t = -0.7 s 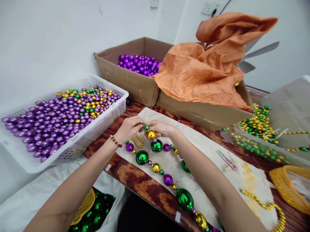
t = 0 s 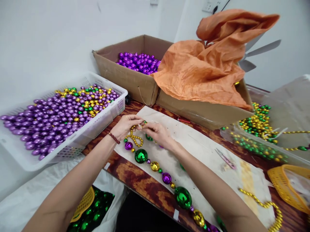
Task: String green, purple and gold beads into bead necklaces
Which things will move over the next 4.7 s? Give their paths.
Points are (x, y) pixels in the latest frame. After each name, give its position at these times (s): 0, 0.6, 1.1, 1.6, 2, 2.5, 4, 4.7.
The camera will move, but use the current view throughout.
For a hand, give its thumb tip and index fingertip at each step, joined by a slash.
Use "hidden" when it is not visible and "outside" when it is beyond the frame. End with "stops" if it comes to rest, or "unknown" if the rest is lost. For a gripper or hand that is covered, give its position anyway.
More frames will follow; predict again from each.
left hand: (145, 122)/(143, 122) (151, 124)/(151, 127) (142, 112)/(140, 116) (133, 116)/(139, 112) (144, 127)/(143, 131) (147, 106)/(146, 113) unknown
right hand: (143, 129)/(142, 132) (146, 132)/(145, 131) (154, 123)/(153, 126) (156, 129)/(154, 133) (159, 129)/(156, 132) (166, 124)/(163, 128) unknown

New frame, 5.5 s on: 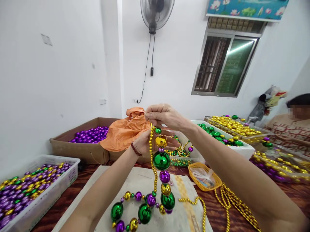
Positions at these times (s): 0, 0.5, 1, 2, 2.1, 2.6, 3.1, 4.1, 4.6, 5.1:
green, purple and gold bead necklace: (162, 175) (162, 171) (150, 133) (144, 142) (142, 148) (146, 188) (139, 219) (121, 226) (123, 224) (125, 225)
left hand: (159, 127)/(167, 136) (174, 126)/(170, 125) (187, 78)/(180, 74) (165, 86)/(156, 86) (163, 98)/(156, 95) (151, 150)/(147, 151) (143, 169)/(139, 172) (141, 187)/(138, 188) (137, 189)/(134, 192) (134, 186)/(131, 190)
right hand: (144, 115)/(150, 122) (157, 113)/(162, 119) (167, 58)/(165, 66) (155, 76)/(153, 80) (153, 88)/(153, 91) (143, 141)/(147, 147) (143, 157)/(144, 160) (139, 194)/(133, 192) (141, 187)/(138, 194) (137, 178)/(135, 183)

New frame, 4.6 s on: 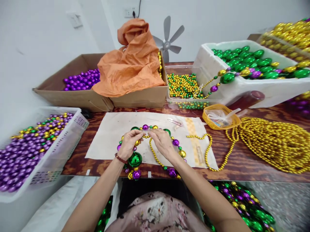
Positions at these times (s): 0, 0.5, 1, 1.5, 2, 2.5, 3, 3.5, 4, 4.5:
green, purple and gold bead necklace: (136, 159) (138, 158) (140, 151) (140, 150) (140, 148) (140, 148) (140, 148) (138, 142) (136, 148) (137, 148)
left hand: (145, 134)/(142, 136) (142, 132)/(140, 134) (140, 126)/(139, 126) (140, 125)/(138, 127) (140, 127)/(137, 128) (139, 125)/(136, 127) (137, 126)/(135, 128) (132, 121)/(130, 125) (139, 123)/(135, 126) (138, 125)/(136, 128)
right hand: (150, 132)/(147, 137) (145, 124)/(143, 128) (146, 123)/(144, 128) (135, 120)/(136, 125) (143, 132)/(142, 133) (139, 127)/(137, 129) (139, 126)/(138, 128) (150, 121)/(151, 124) (145, 126)/(146, 127) (138, 117)/(139, 118)

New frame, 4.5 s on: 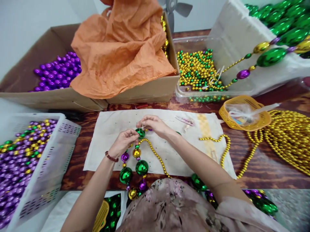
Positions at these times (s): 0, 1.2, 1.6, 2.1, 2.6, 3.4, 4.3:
green, purple and gold bead necklace: (142, 168) (141, 164) (142, 163) (141, 163) (142, 164) (144, 161) (142, 161)
small pink thread snips: (185, 121) (185, 121) (185, 121) (185, 121) (185, 121) (185, 120) (143, 133)
left hand: (140, 136)/(138, 136) (132, 138)/(131, 140) (130, 137)/(130, 139) (128, 134)/(125, 137) (132, 133)/(129, 136) (135, 128)/(130, 129) (131, 127)/(126, 129)
right hand: (140, 123)/(141, 124) (135, 137)/(132, 139) (140, 133)/(138, 135) (147, 130)/(148, 130) (141, 129)/(142, 130) (186, 122)/(189, 122) (145, 137)/(143, 138)

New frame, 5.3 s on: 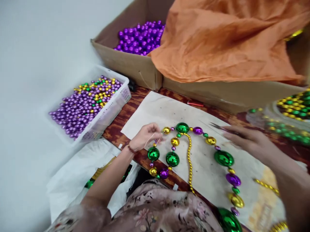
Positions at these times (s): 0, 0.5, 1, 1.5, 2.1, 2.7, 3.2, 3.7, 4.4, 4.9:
green, purple and gold bead necklace: (189, 161) (189, 161) (189, 161) (189, 161) (190, 161) (188, 148) (178, 135) (174, 128) stops
small pink thread snips: (225, 130) (244, 143) (260, 155) stops
red lighter: (196, 104) (196, 104) (196, 104) (196, 104) (191, 102) (186, 102) (181, 93) (176, 89) (173, 91) (173, 92)
left hand: (162, 136)/(157, 135) (115, 157)/(110, 157) unknown

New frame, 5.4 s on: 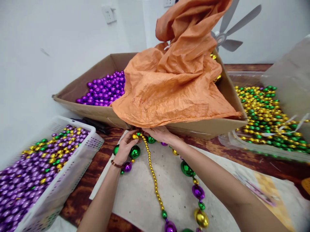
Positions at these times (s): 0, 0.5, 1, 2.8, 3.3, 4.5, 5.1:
red lighter: (146, 133) (147, 132) (154, 139) hidden (153, 134) (156, 141) (155, 138)
left hand: (138, 139)/(137, 131) (139, 139)/(138, 131) (141, 137)/(140, 129) (144, 137)/(143, 128) (145, 137)/(144, 128) (147, 150)/(144, 135) (150, 145)/(146, 134)
right hand: (141, 128)/(140, 130) (144, 128)/(141, 129) (148, 125)/(151, 140) unknown

